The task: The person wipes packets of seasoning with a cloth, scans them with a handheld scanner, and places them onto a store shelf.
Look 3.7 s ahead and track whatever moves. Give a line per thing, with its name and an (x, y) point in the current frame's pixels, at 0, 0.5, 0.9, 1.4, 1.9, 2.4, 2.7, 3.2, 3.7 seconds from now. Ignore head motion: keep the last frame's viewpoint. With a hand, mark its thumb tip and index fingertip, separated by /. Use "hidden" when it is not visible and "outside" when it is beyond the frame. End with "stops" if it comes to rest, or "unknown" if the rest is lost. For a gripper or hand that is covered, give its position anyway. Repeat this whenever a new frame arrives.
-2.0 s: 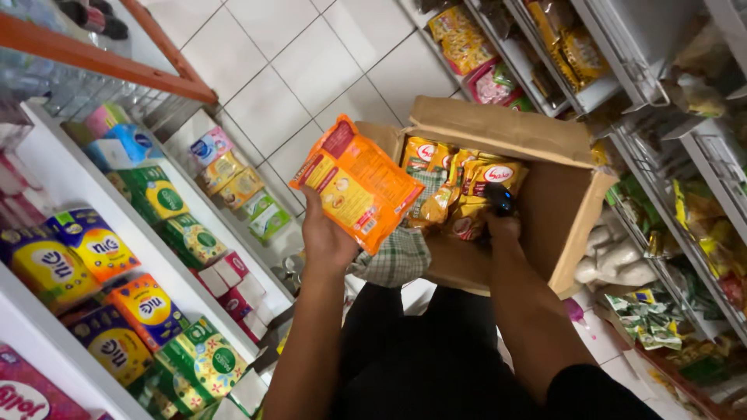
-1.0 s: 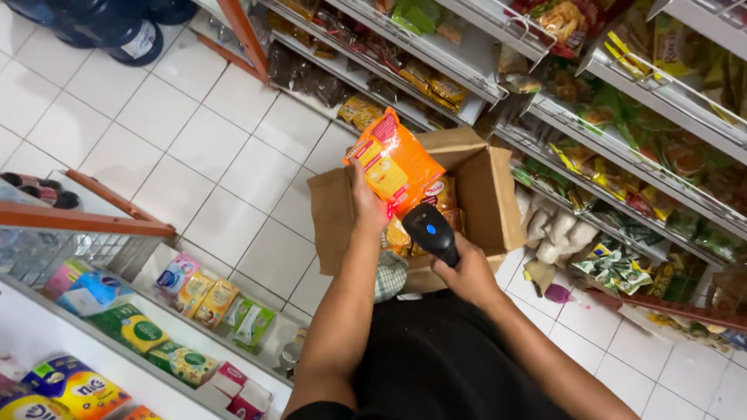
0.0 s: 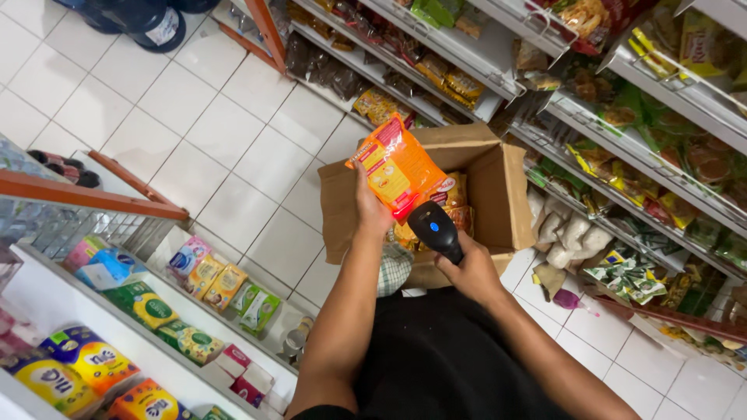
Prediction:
orange Sajiku seasoning packet: (397, 167) (332, 209) (316, 238) (435, 190) (646, 279) outside outside outside outside
black handheld barcode scanner: (435, 229) (446, 190) (438, 192) (452, 207) (468, 225) stops
left hand: (357, 163)/(383, 148) (287, 212)/(313, 191) (274, 245)/(294, 222) (404, 170)/(417, 167) (643, 264)/(650, 257) outside outside outside outside
right hand: (437, 259)/(443, 241) (439, 201)/(449, 200) (427, 203)/(441, 207) (455, 219)/(457, 193) (736, 339)/outside outside outside outside outside

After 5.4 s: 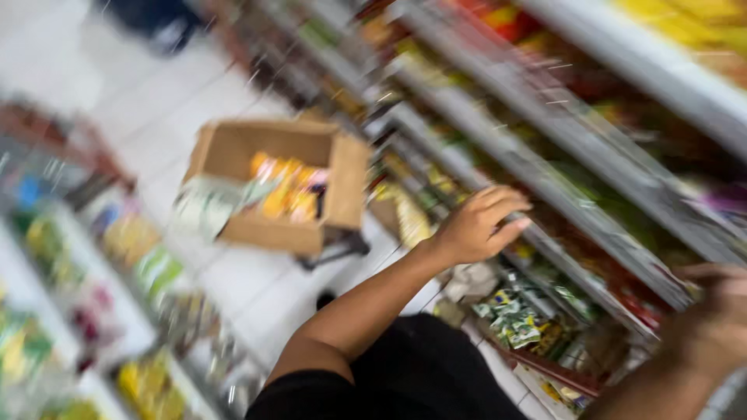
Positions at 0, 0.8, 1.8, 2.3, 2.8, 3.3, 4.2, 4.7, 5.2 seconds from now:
orange Sajiku seasoning packet: hidden hidden (268, 208) (268, 208) (276, 209) (272, 211) (208, 176) (240, 178) (237, 188)
green and white checked cloth: (214, 203) (213, 243) (308, 227) (343, 249) (384, 252) (363, 232) (276, 188) (284, 195) (247, 220)
left hand: (524, 224)/(524, 208) (159, 281)/(170, 280) (295, 223)/(298, 227) (245, 174)/(246, 175) (271, 197)/(271, 197) (270, 205)/(273, 200) (185, 172)/(210, 167) (203, 165)/(229, 167) (226, 165)/(244, 164)
right hand: (705, 266)/(704, 260) (204, 274)/(197, 262) (297, 258)/(297, 254) (375, 276)/(386, 275) (399, 302)/(417, 301) (384, 264)/(390, 253) (243, 157)/(254, 161) (245, 175)/(254, 170) (211, 227)/(215, 210)

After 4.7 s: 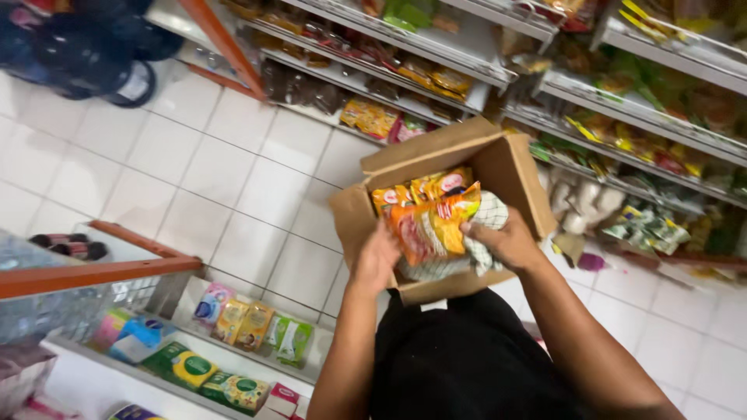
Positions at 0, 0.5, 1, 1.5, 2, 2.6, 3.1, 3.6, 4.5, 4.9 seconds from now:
orange Sajiku seasoning packet: (432, 225) (440, 242) (475, 246) (509, 301) (489, 292) (434, 267) (422, 246) (363, 191) (390, 201) (366, 216)
green and white checked cloth: (481, 228) (476, 281) (516, 243) (526, 252) (521, 263) (474, 267) (471, 244) (505, 233) (430, 236) (405, 264)
left hand: (377, 223)/(394, 210) (427, 219)/(438, 208) (474, 236)/(489, 213) (491, 291)/(507, 262) (477, 292)/(482, 253) (401, 248)/(415, 224) (366, 221)/(392, 205) (303, 184)/(340, 160) (331, 203)/(376, 201) (336, 232)/(351, 215)
right hand: (465, 228)/(462, 214) (475, 318)/(466, 292) (513, 254)/(535, 200) (533, 242)/(516, 234) (522, 264)/(512, 249) (463, 271)/(461, 255) (463, 240)/(466, 219) (528, 225)/(526, 218) (438, 247)/(430, 220) (400, 295)/(388, 272)

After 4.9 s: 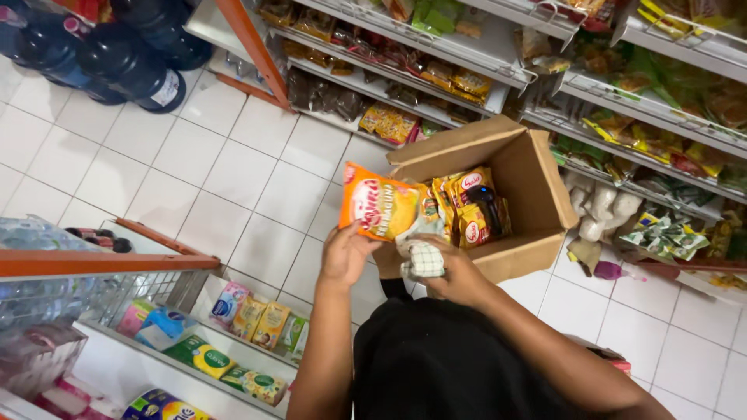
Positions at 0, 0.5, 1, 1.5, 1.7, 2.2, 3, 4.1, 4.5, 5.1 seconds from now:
orange Sajiku seasoning packet: (383, 207) (366, 220) (414, 217) (385, 234) (369, 235) (370, 218) (391, 195) (313, 269) (450, 212) (666, 271)
black handheld barcode scanner: (483, 203) (483, 203) (483, 203) (483, 203) (483, 203) (480, 191) (445, 241) (468, 202) (480, 228) (480, 228)
green and white checked cloth: (424, 251) (401, 269) (415, 267) stops
left hand: (354, 222)/(369, 206) (331, 232)/(343, 211) (364, 206)/(387, 190) (370, 218)/(384, 211) (346, 221)/(362, 209) (355, 217)/(355, 205) (390, 191)/(381, 175) (305, 263)/(307, 255) (426, 198)/(447, 195) (674, 266)/(681, 254)
right hand: (420, 280)/(407, 259) (413, 278)/(417, 246) (447, 231)/(432, 210) (409, 285)/(397, 246) (442, 212)/(439, 203) (468, 209)/(482, 198) (453, 272)/(450, 255) (470, 215)/(479, 204) (481, 238)/(473, 227) (729, 347)/outside

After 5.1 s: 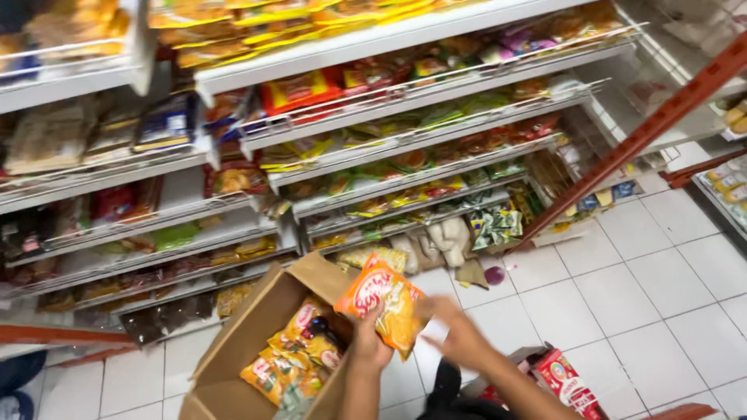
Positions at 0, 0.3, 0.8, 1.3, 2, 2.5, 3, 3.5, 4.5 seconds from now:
orange Sajiku seasoning packet: (383, 303) (469, 231) (546, 139) outside outside outside outside outside hidden
left hand: (382, 298)/(388, 283) (449, 215)/(463, 208) (499, 125)/(510, 122) (488, 56)/(495, 54) (497, 2)/(503, 3) outside outside (484, 50)/(467, 31) outside
right hand: (422, 338)/(414, 310) (502, 258)/(496, 225) (588, 159)/(584, 112) outside outside outside outside outside (350, 378)/(348, 374)

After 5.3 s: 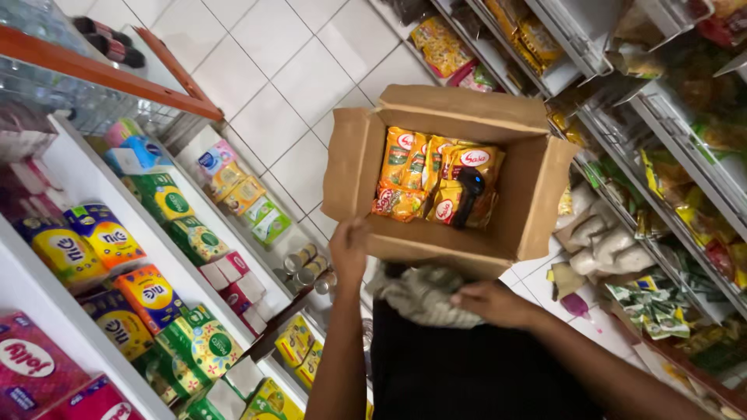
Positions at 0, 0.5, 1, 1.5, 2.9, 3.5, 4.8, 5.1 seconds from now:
orange Sajiku seasoning packet: (399, 203) (399, 203) (426, 212) (427, 213) (408, 226) (451, 264) (441, 259) (436, 180)
green and white checked cloth: (426, 295) (477, 299) (497, 341) (503, 342) (494, 304) (501, 207) (520, 212) (508, 260)
left hand: (360, 226)/(362, 221) (428, 195)/(415, 193) (429, 214)/(419, 209) (432, 205)/(425, 199) (385, 211)/(406, 194) (411, 242)/(448, 219) (397, 231)/(434, 210) (407, 207)/(448, 192)
right hand: (451, 303)/(466, 310) (502, 335)/(504, 338) (510, 382)/(505, 391) (519, 374)/(524, 364) (521, 322)/(512, 299) (512, 163)/(486, 161) (552, 198)/(514, 190) (402, 309)/(411, 262)

